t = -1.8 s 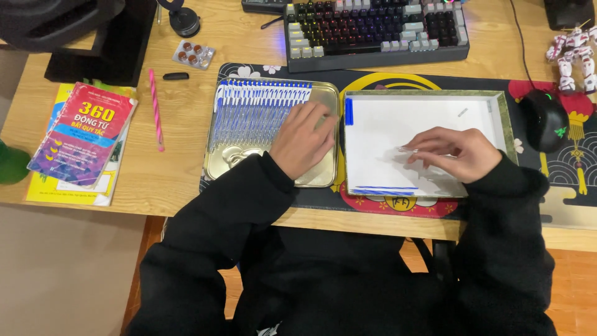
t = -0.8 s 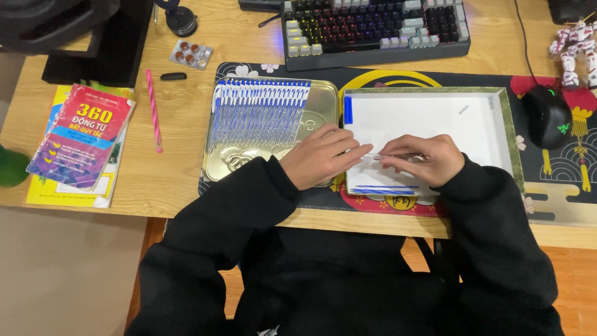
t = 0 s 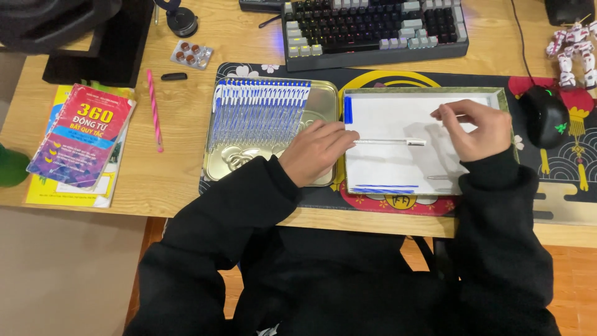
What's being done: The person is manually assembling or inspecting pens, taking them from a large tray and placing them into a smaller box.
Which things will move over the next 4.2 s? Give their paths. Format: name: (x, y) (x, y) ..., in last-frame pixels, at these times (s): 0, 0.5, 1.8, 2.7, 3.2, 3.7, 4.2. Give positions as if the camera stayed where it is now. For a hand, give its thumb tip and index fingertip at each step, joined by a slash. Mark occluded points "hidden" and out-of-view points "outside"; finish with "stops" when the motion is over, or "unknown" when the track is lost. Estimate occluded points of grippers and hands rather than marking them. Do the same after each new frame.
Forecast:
small metal spring: hidden hidden (454, 122) (429, 133) (420, 131) hidden hidden
right hand: (442, 105)/(437, 112) (455, 122)/(454, 117) (459, 125)/(458, 121) (435, 136)/(434, 131) (433, 136)/(429, 128) (429, 138)/(427, 128) (424, 144)/(422, 134)

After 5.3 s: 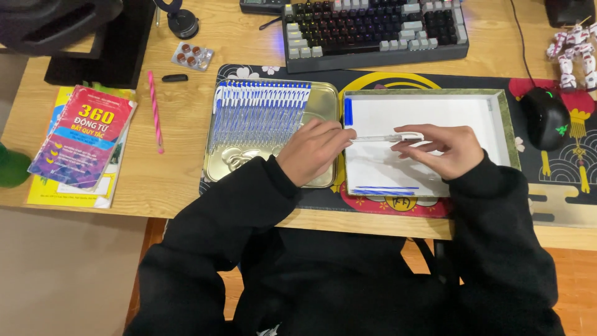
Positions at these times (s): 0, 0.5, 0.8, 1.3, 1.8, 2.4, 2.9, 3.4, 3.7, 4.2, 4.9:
clear pen barrel with white clip: (377, 139) (377, 139) (377, 139) (377, 137) (377, 137) (372, 128) stops
blue ink refill: hidden hidden hidden (382, 188) (394, 180) (436, 129) (476, 123) (473, 113) (477, 115) (429, 117) (361, 127)
left hand: (347, 144)/(356, 137) (348, 145)/(357, 137) (348, 145)/(357, 136) (349, 144)/(358, 135) (348, 144)/(356, 136) (343, 136)/(346, 129) (342, 135)/(347, 129) (343, 136)/(346, 128) (343, 137)/(345, 128) (342, 138)/(351, 127) (342, 137)/(349, 125)
right hand: (404, 150)/(400, 128) (372, 184)/(369, 166) (371, 191)/(373, 178) (373, 191)/(374, 184) (378, 187)/(378, 180) (437, 128)/(431, 137) (452, 124)/(441, 126) (449, 113)/(435, 121) (453, 117)/(440, 122) (407, 139)/(400, 102) (360, 146)/(350, 123)

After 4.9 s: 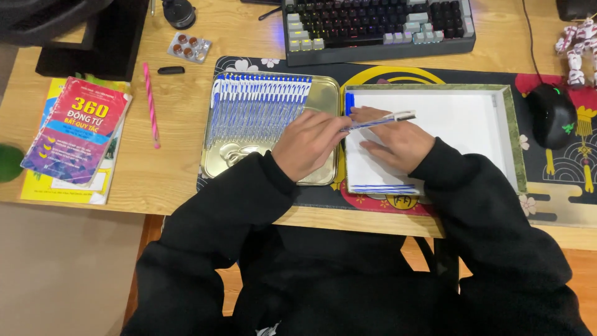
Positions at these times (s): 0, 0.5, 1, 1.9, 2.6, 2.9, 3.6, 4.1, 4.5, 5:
clear pen barrel with white clip: (371, 123) (372, 124) (374, 122) (371, 116) (366, 110) (364, 111) (366, 112) (365, 112) (365, 112) (360, 116)
blue ink refill: (364, 125) (365, 126) (367, 124) (364, 118) (358, 113) (357, 113) (358, 113) (359, 113) (358, 113) (354, 117)
blue pen plunger: hidden (356, 105) (383, 116) (413, 110) (433, 98) (431, 100) (421, 100) (422, 101) (421, 103) (412, 110)
left hand: (343, 135)/(352, 122) (344, 134)/(352, 123) (344, 135)/(352, 124) (341, 131)/(348, 120) (338, 126)/(341, 118) (336, 127)/(339, 117) (332, 122)/(335, 116) (334, 122)/(337, 115) (333, 123)/(336, 115) (328, 123)/(334, 118)
right hand: (362, 143)/(352, 120) (366, 138)/(357, 120) (388, 121)/(396, 122) (404, 112)/(401, 102) (436, 95)/(429, 90) (433, 96)/(427, 93) (437, 95)/(430, 91) (434, 97)/(427, 93) (433, 98)/(427, 93) (417, 109)/(410, 106)

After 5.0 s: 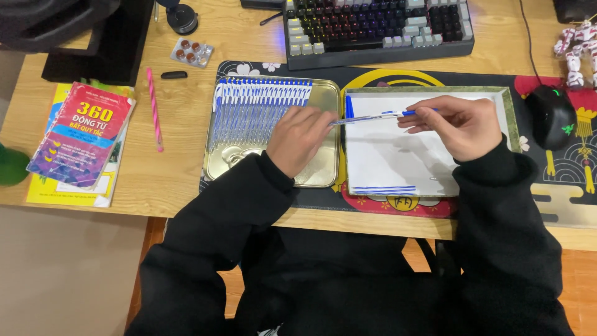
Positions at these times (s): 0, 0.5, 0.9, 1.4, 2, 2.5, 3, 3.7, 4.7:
clear pen barrel with white clip: (359, 119) (329, 113) (340, 124) (348, 136) (347, 139) (362, 144) (340, 109) (305, 112) (313, 111)
blue ink refill: (354, 119) (325, 111) (335, 122) (343, 134) (342, 138) (356, 143) (338, 113) hidden hidden
blue pen plunger: (410, 113) (365, 131) (365, 131) (379, 150) (373, 147) (390, 150) (361, 85) (309, 86) (322, 90)
left hand: (328, 126)/(334, 121) (305, 105)/(313, 103) (317, 119)/(324, 117) (323, 128)/(334, 124) (328, 133)/(334, 131) (337, 142)/(345, 136) (332, 130)/(341, 102) (306, 124)/(310, 96) (305, 125)/(311, 105)
right hand: (415, 112)/(409, 108) (378, 138)/(364, 140) (378, 138)/(362, 131) (392, 149)/(357, 135) (387, 152)/(364, 140) (375, 155)/(364, 141) (415, 124)/(410, 110) (462, 196)/(449, 184) (460, 205)/(450, 188)

